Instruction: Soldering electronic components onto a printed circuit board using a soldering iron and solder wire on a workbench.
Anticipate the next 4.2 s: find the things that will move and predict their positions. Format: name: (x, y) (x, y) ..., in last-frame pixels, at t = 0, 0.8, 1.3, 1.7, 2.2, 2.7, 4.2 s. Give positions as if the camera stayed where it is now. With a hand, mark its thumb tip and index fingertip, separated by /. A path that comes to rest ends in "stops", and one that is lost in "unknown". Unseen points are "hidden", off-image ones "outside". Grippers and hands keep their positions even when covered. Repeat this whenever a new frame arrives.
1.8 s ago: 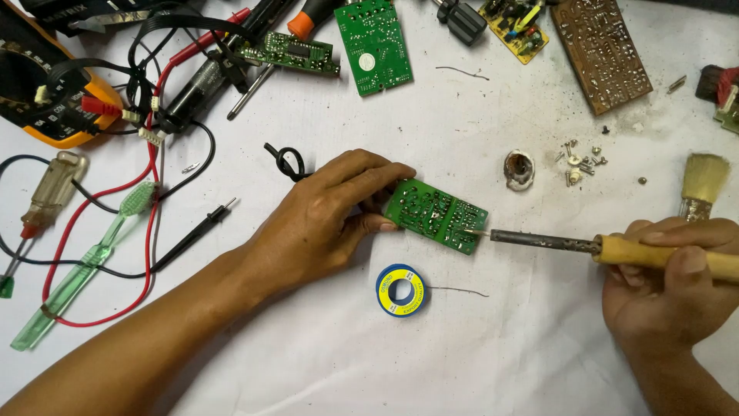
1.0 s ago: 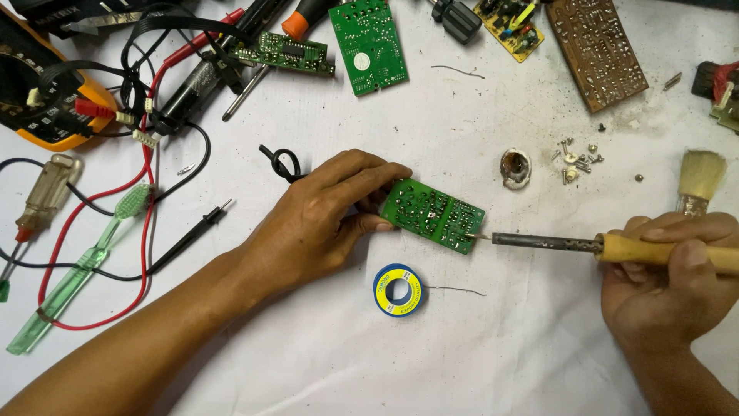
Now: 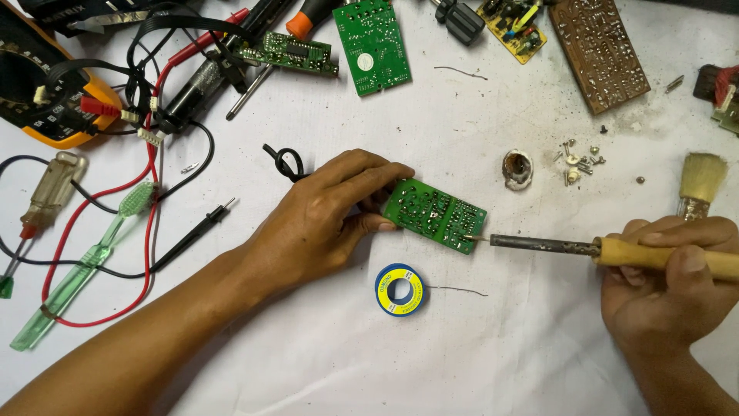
soldering iron with wooden handle: (614, 251) (604, 259) (603, 259) (614, 253) (629, 243) (664, 224) (686, 231)
green circuit board with attached black wires: (435, 215) (436, 214) (437, 214) (436, 214) (435, 215) (425, 189) (366, 128)
left hand: (392, 218)/(409, 172) (389, 216)/(408, 169) (391, 216)/(408, 169) (391, 216)/(408, 169) (390, 217)/(407, 170) (384, 205)/(387, 152) (394, 75)/(408, 62)
right hand: (681, 247)/(657, 253) (671, 257)/(651, 255) (669, 257)/(648, 258) (681, 252)/(657, 255) (696, 240)/(670, 245) (734, 217)/(694, 226) outside/(713, 235)

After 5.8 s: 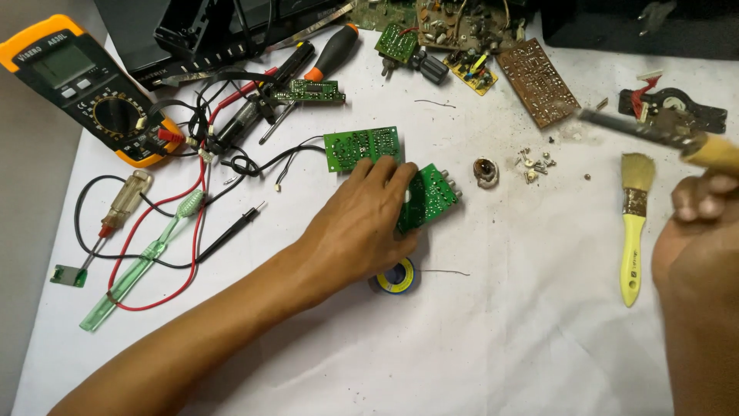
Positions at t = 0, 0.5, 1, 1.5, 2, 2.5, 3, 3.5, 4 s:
soldering iron with wooden handle: (714, 153) (605, 219) (595, 229) (592, 223) (590, 223) (590, 224) (586, 225) stops
left hand: (413, 237)/(412, 176) (419, 230)/(428, 175) (414, 233)/(430, 180) stops
right hand: outside/(731, 171) (669, 211)/(639, 225) (652, 214)/(643, 228) (645, 208)/(635, 222) (644, 209)/(633, 221) (644, 210)/(632, 223) (639, 211)/(629, 224) stops

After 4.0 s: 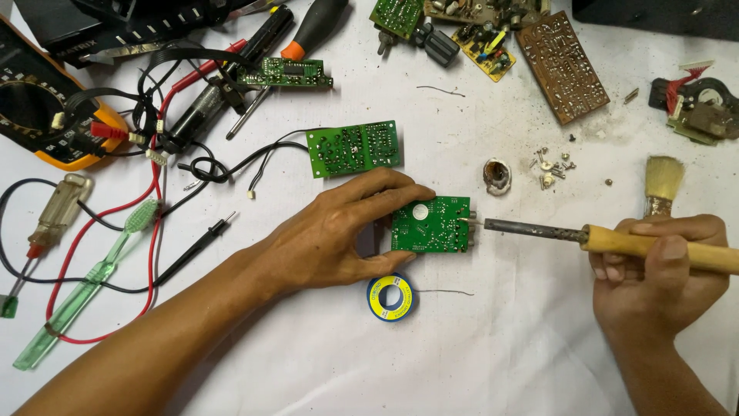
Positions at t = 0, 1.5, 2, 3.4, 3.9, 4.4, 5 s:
right hand: (668, 232)/(649, 239) (679, 241)/(662, 246) (663, 242)/(648, 245) (663, 239)/(647, 247) (659, 239)/(646, 247) (669, 237)/(653, 245) (668, 239)/(652, 248)

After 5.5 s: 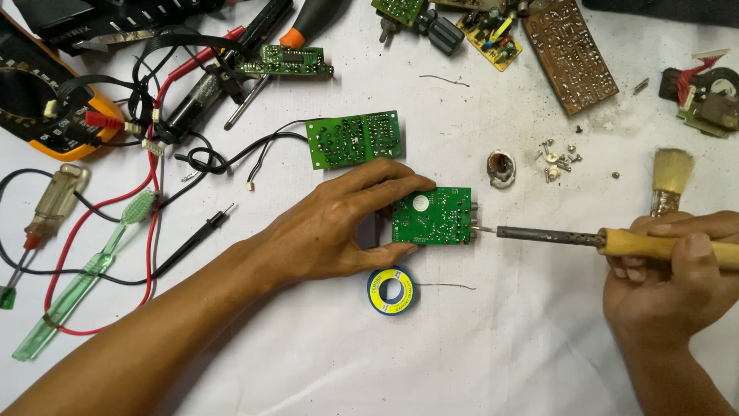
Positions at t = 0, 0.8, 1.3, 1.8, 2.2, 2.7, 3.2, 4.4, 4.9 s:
soldering iron with wooden handle: (618, 243) (608, 246) (605, 247) (598, 246) (597, 247) (599, 241) (597, 243) (595, 249) (593, 251)
right hand: (683, 236)/(664, 248) (668, 232)/(654, 244) (671, 236)/(660, 242) (656, 237)/(654, 244) (656, 239)/(647, 245) (661, 234)/(649, 241) (657, 231)/(645, 241) (650, 236)/(646, 248) (653, 241)/(646, 248)

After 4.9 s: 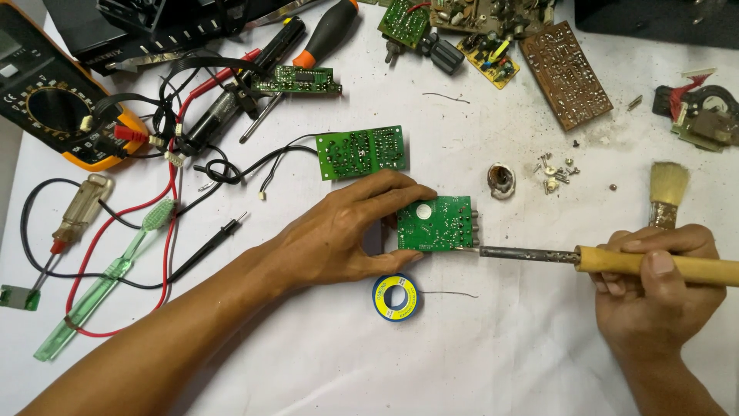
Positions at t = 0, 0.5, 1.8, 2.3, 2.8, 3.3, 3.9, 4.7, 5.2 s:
soldering iron with wooden handle: (592, 260) (588, 264) (588, 261) (595, 261) (591, 262) (605, 253) (608, 240) (628, 228) (624, 227)
green circuit board with white round sticker: (435, 223) (435, 224) (435, 223) (435, 223) (435, 222) (436, 216) (431, 228) (441, 237) (447, 234)
left hand: (420, 257)/(435, 197) (421, 257)/(436, 197) (421, 259)/(436, 198) (420, 257)/(435, 197) (420, 257)/(435, 196) (426, 272)/(427, 191) (422, 269)/(422, 204) (414, 268)/(425, 210) (421, 275)/(426, 209)
right hand: (650, 250)/(644, 257) (642, 255)/(637, 261) (643, 253)/(640, 262) (651, 254)/(646, 261) (649, 252)/(641, 261) (664, 247)/(661, 254) (670, 237)/(655, 241) (700, 221)/(679, 235) (697, 220)/(673, 232)

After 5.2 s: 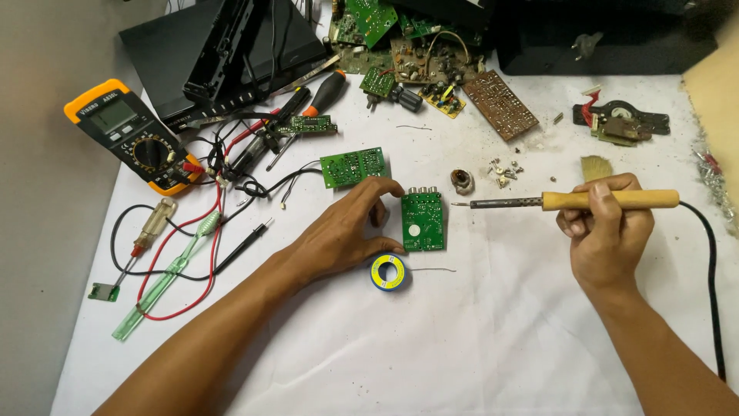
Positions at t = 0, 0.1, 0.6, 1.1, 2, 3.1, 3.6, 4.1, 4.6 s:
soldering iron with wooden handle: (557, 201) (557, 200) (595, 195) (601, 211) (571, 214) (562, 210) (567, 212) (559, 222) (535, 226)
blue and yellow solder wire spool: (388, 272) (388, 272) (388, 272) (390, 273) (355, 258) (347, 247) (343, 244) (343, 241) (347, 230)
left hand: (404, 250)/(401, 198) (400, 245)/(395, 197) (367, 262)/(366, 234) (412, 288)/(396, 241) (377, 260)/(373, 246) (381, 243)/(376, 238) (376, 238)/(372, 234) (374, 232)/(369, 229) (375, 216)/(369, 211)
right hand: (601, 184)/(592, 199) (602, 185)/(596, 198) (640, 184)/(624, 201) (635, 203)/(629, 209) (621, 200)/(604, 209) (609, 196)/(597, 205) (616, 201)/(604, 205) (606, 210)/(592, 217) (576, 221)/(578, 226)

